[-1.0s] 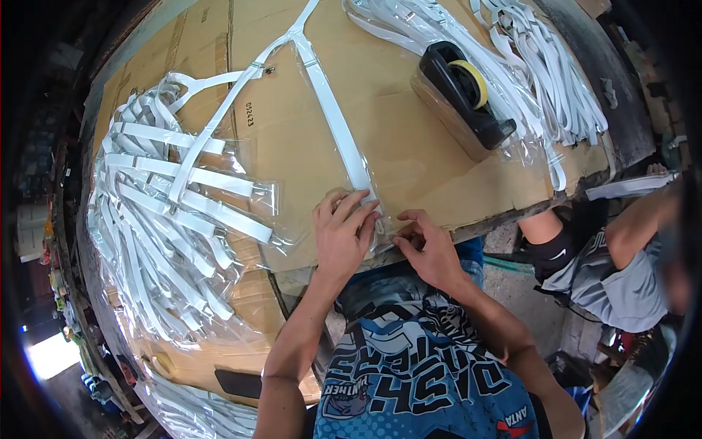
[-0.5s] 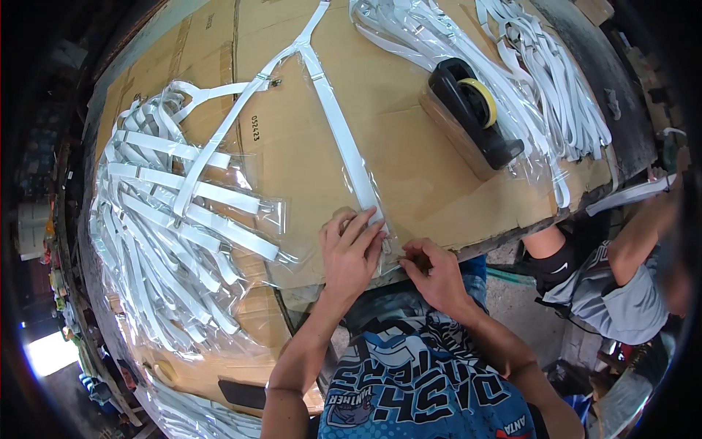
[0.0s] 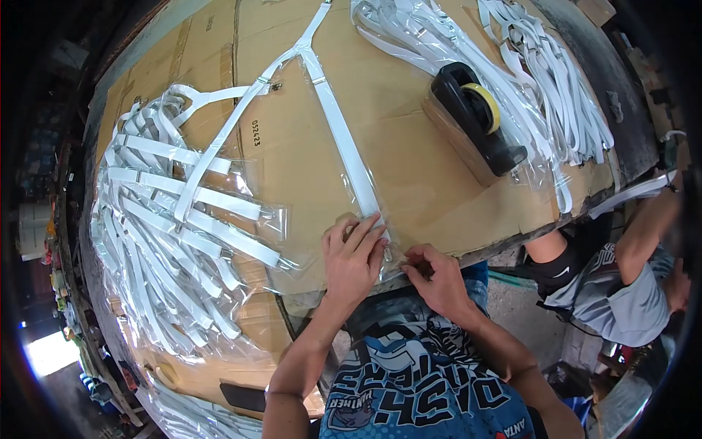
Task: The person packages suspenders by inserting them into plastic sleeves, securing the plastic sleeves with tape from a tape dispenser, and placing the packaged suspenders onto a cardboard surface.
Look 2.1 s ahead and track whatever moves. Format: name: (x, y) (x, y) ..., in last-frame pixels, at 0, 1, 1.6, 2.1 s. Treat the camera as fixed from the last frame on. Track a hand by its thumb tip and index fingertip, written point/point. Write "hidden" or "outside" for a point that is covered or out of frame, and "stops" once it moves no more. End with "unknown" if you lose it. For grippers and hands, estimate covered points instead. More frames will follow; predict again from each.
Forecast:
strip of clear tape: hidden hidden (507, 137) (532, 154)
right hand: (408, 269)/(412, 255) (411, 269)/(413, 258) (511, 146)/(511, 147) (529, 163)/(530, 156)

